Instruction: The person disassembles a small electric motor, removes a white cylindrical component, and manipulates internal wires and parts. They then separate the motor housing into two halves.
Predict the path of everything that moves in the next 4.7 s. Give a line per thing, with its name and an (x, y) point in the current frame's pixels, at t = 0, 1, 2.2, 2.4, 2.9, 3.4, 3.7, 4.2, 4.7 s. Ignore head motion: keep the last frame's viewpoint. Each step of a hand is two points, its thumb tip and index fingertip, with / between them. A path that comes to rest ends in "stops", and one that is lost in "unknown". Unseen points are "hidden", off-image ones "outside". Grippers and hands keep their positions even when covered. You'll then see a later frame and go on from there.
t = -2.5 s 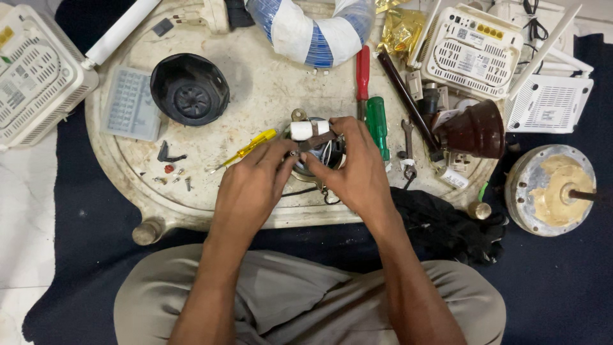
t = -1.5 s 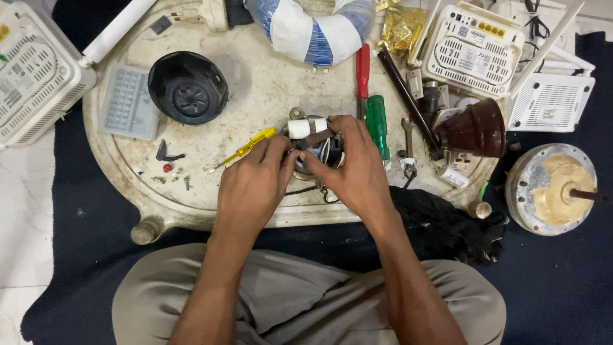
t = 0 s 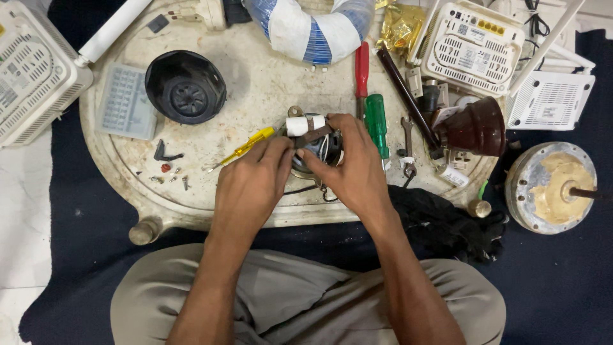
left hand: (292, 152)/(286, 143) (292, 153)/(286, 142) (293, 150)/(284, 143) (291, 148)/(285, 138) (289, 148)/(287, 138) (278, 150)/(280, 141) (277, 150)/(282, 140) (290, 147)/(286, 139) (290, 146)/(289, 135)

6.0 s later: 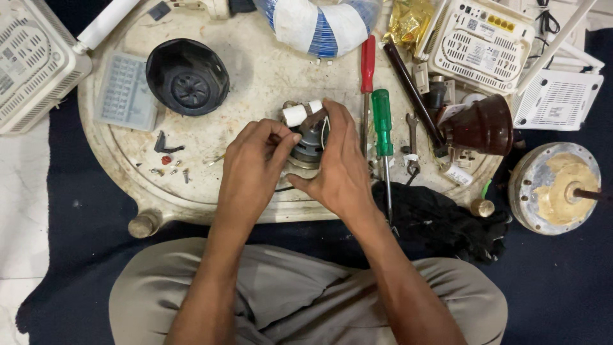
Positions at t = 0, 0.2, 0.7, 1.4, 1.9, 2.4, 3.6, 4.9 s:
left hand: (295, 137)/(287, 134) (297, 137)/(289, 132) (300, 139)/(295, 132) (300, 147)/(302, 129) (296, 143)/(295, 130) stops
right hand: (290, 177)/(330, 99) (291, 175)/(314, 106) (289, 161)/(327, 110) (290, 154)/(327, 108) (290, 158)/(321, 109) (291, 159)/(318, 112) (292, 160)/(315, 112) (292, 155)/(316, 111)

